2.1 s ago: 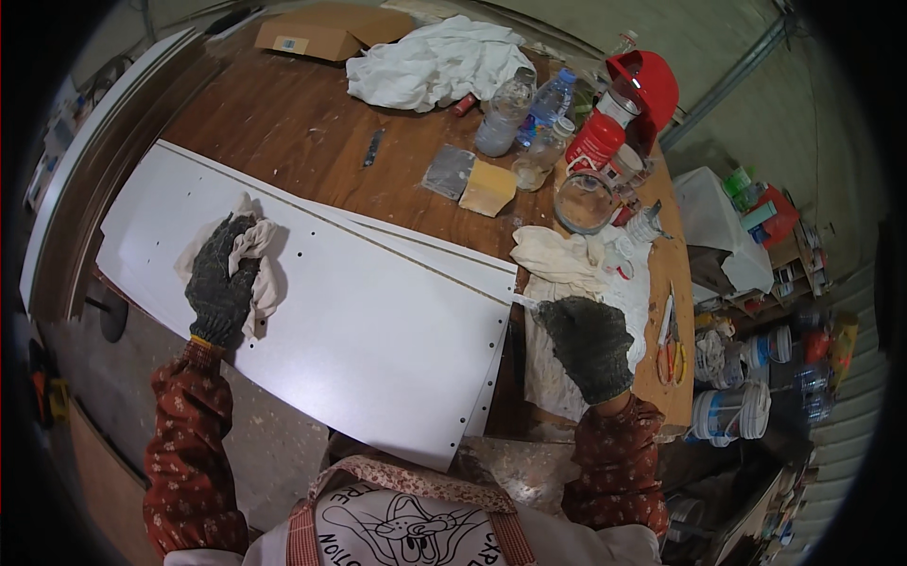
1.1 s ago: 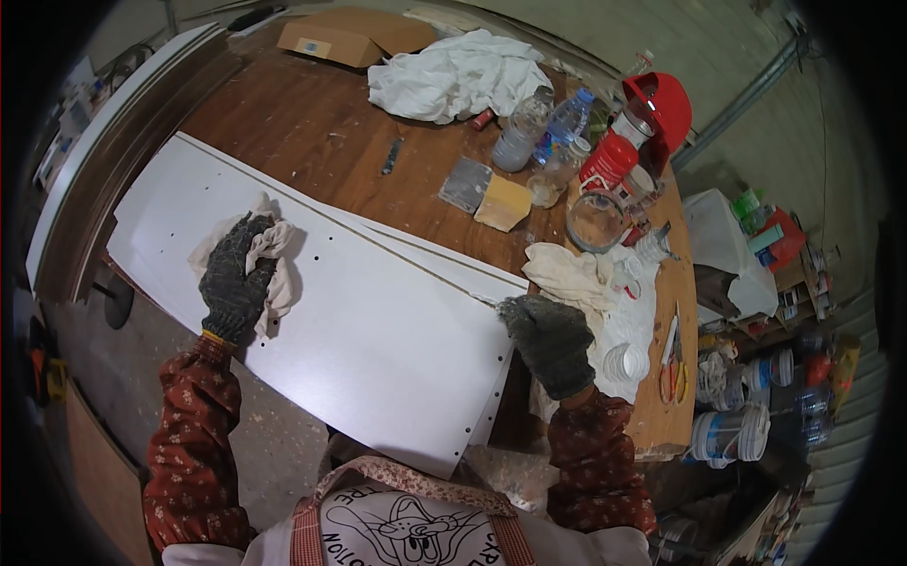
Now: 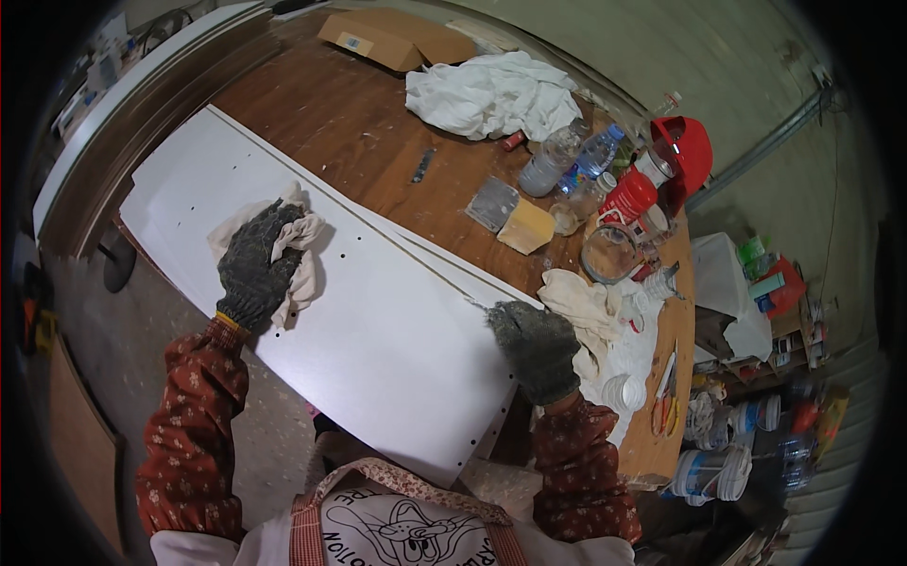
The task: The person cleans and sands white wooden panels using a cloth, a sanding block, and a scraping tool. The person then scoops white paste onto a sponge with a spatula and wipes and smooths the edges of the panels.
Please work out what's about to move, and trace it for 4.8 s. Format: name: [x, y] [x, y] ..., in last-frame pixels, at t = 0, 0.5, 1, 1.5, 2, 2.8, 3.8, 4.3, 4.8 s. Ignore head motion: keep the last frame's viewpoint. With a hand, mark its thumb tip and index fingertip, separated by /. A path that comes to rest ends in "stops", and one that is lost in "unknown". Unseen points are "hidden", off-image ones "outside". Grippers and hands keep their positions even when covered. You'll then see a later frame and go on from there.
beige wiping cloth: [291, 250] [293, 250] [298, 253] [456, 313] [162, 164] [136, 198] [110, 255] [105, 242] [119, 233]
narrow metal scraper blade: [479, 306] [477, 303] [503, 316] [521, 261] [356, 208] [323, 177] [178, 205] [330, 164] hidden
white grooved wooden panel: [329, 294] [329, 294] [329, 294] [329, 294] [329, 294] [329, 294] [276, 273] [317, 285] [339, 284]
left hand: [286, 252]/[291, 216] [289, 252]/[293, 216] [297, 241]/[300, 216] [441, 379]/[471, 338] [163, 144]/[164, 145] [124, 188]/[126, 179] [109, 240]/[118, 221] [122, 198]/[130, 186] [138, 253]/[134, 227]
right hand: [501, 327]/[496, 311] [500, 325]/[497, 311] [523, 322]/[526, 313] [544, 282]/[544, 283] [370, 216]/[368, 242] [319, 203]/[328, 198] [189, 205]/[192, 218] [347, 201]/[334, 217] [669, 325]/[666, 334]

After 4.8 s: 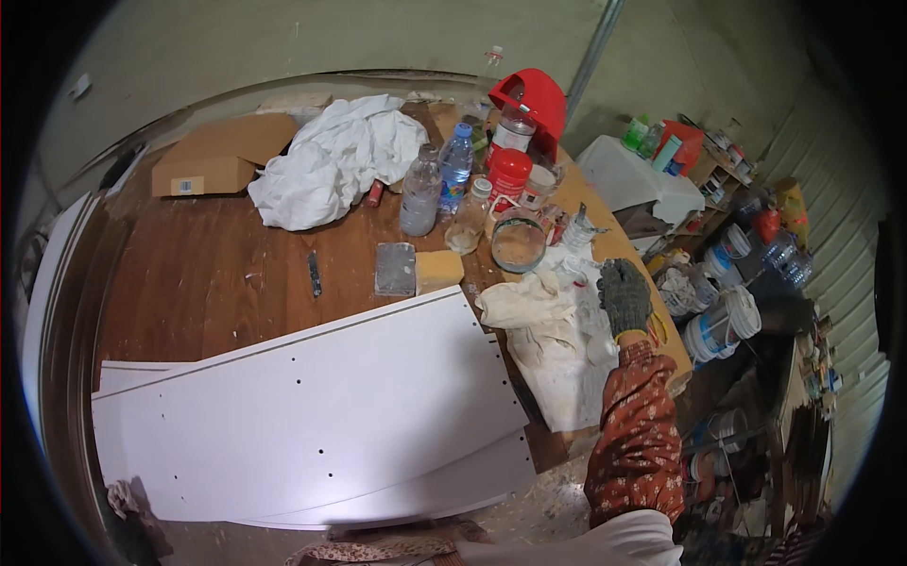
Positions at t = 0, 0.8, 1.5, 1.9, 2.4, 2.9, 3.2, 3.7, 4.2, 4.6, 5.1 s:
beige wiping cloth: [125, 501] [123, 497] [235, 435] [231, 443] [226, 435] [385, 393] stops
narrow metal scraper blade: hidden hidden hidden hidden hidden hidden hidden [636, 291] [605, 344] [616, 345] hidden
yellow sponge block: [439, 270] [439, 270] [439, 270] [439, 270] [465, 233] [401, 387] [371, 358] [390, 294] [598, 382] [606, 401] [599, 397]
left hand: [152, 509]/[132, 490] [122, 503]/[103, 478] [239, 446]/[220, 408] [231, 448]/[214, 418] [220, 417]/[196, 370] [392, 392]/[405, 369] [333, 333]/[369, 296] [381, 342]/[396, 250] [593, 395]/[598, 344] [592, 399]/[612, 366] [589, 401]/[597, 364]
right hand: [602, 267]/[604, 274] [517, 254]/[520, 236] [551, 254]/[556, 233] [520, 258]/[522, 233] [480, 243]/[471, 227] [441, 356]/[433, 337] [559, 272]/[564, 251] [645, 291]/[639, 281] [610, 340]/[610, 327] [623, 343]/[622, 332] [620, 355]/[621, 342]

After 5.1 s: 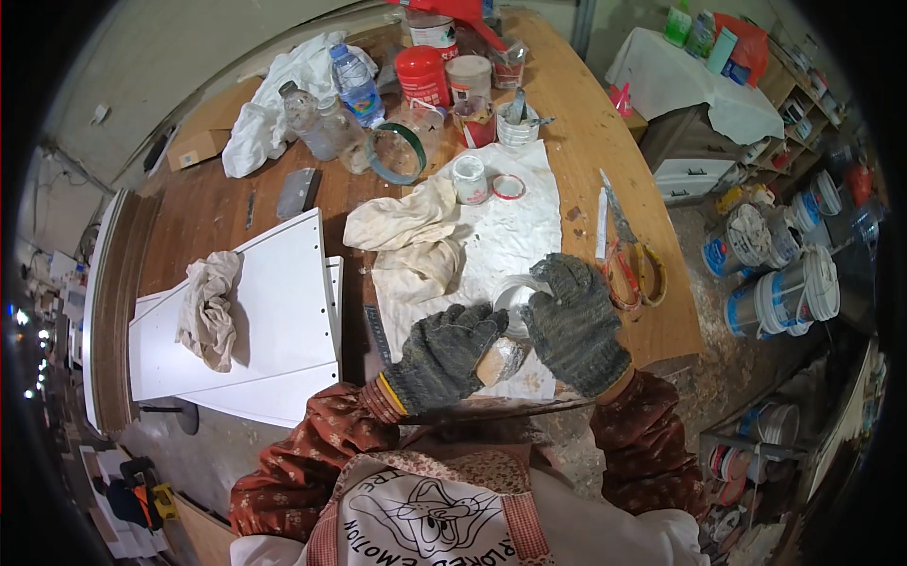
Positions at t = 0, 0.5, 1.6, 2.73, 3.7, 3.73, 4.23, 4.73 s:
narrow metal scraper blade: hidden hidden [482, 292] hidden [535, 286] [533, 287] [528, 293] [503, 296]
yellow sponge block: [500, 361] [512, 354] [461, 314] [523, 386] [461, 328] [459, 325] [475, 321] [476, 310]
left hand: [484, 362]/[501, 313] [503, 363]/[511, 312] [468, 339]/[443, 278] [509, 363]/[523, 338] [474, 359]/[450, 298] [473, 353]/[446, 292] [479, 344]/[450, 288] [483, 331]/[447, 279]
right hand: [537, 307]/[540, 287] [544, 302]/[555, 277] [549, 312]/[526, 282] [539, 297]/[541, 283] [583, 299]/[565, 278] [582, 301]/[563, 279] [573, 316]/[560, 292] [556, 322]/[552, 303]

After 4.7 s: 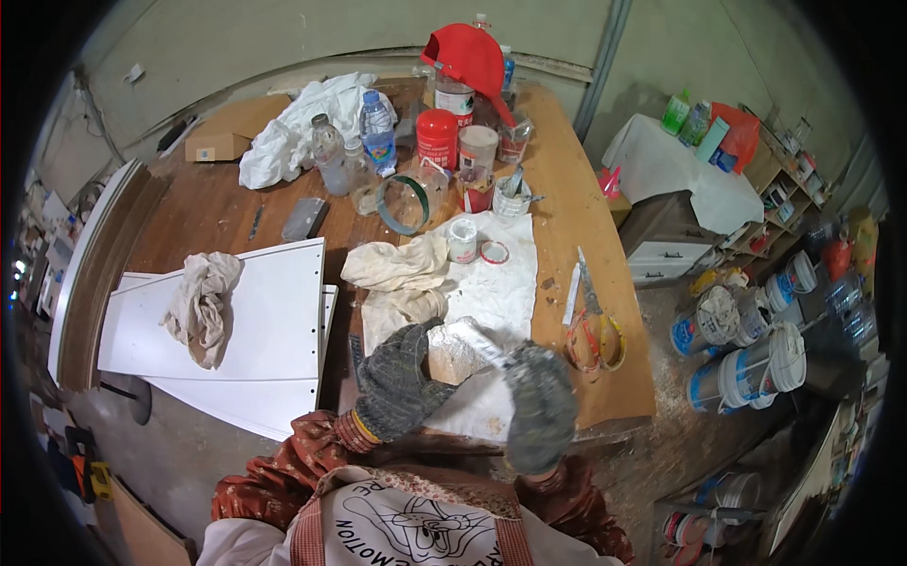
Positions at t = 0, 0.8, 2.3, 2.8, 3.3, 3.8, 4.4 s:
narrow metal scraper blade: [482, 344] [459, 350] [448, 387] [468, 389] hidden hidden hidden
yellow sponge block: [456, 354] [452, 330] [435, 376] [442, 398] [417, 365] [330, 403] [205, 437]
left hand: [460, 373]/[435, 323] [455, 357]/[431, 310] [444, 393]/[430, 359] [448, 417]/[440, 376] [429, 387]/[417, 350] [352, 420]/[322, 384] [223, 460]/[187, 410]
right hand: [525, 371]/[523, 355] [474, 404]/[477, 389] [465, 443]/[465, 430] [505, 405]/[499, 399] [499, 435]/[496, 421] [496, 215]/[501, 204] [221, 410]/[235, 397]

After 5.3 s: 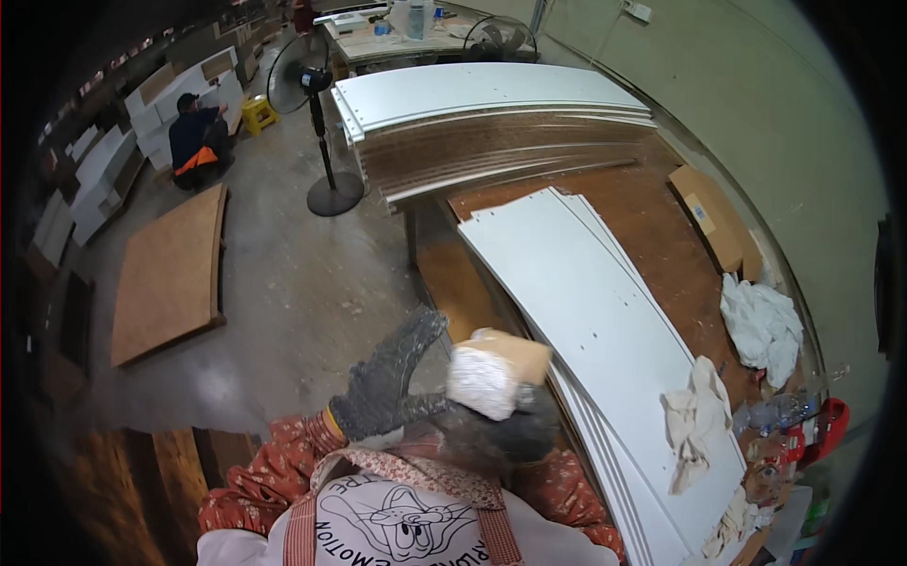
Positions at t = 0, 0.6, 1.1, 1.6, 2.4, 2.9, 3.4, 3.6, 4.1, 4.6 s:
yellow sponge block: [496, 372] [464, 291] [437, 255] [480, 299] [502, 320] [528, 368] [543, 374] [555, 404] [548, 366] [459, 248]
white grooved wooden panel: [609, 328] [609, 328] [609, 328] [609, 328] [612, 366] [609, 366] [604, 360] [603, 357] [610, 350] [610, 350]
left hand: [448, 399]/[438, 325] [434, 230]/[445, 221] [414, 261]/[430, 259] [427, 263]/[439, 260] [443, 264]/[455, 264] [444, 272]/[454, 273] [442, 270]/[454, 272] [438, 266]/[450, 267] [415, 261]/[428, 258] [395, 255]/[408, 254]
right hand: [481, 419]/[486, 357] [433, 301]/[479, 279] [407, 272]/[457, 239] [456, 304]/[511, 300] [480, 335]/[529, 312] [500, 369]/[559, 367] [521, 374]/[577, 378] [532, 406]/[586, 404] [522, 359]/[577, 372] [426, 259]/[480, 241]

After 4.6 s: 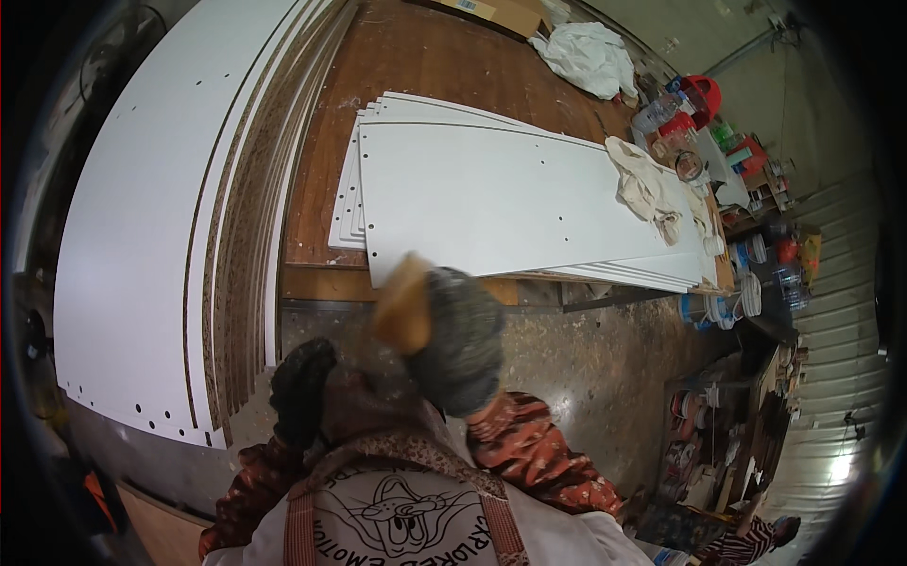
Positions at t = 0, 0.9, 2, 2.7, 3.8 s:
yellow sponge block: [402, 304] [505, 281] [609, 276] [659, 270] [662, 283]
left hand: [320, 364]/[325, 346] [360, 341]/[365, 327] [537, 170]/[530, 134] [537, 173]/[538, 135] [485, 257]/[514, 219]
right hand: [385, 348]/[422, 279] [488, 296]/[529, 247] [597, 285]/[635, 260] [650, 277]/[678, 259] [650, 290]/[679, 269]

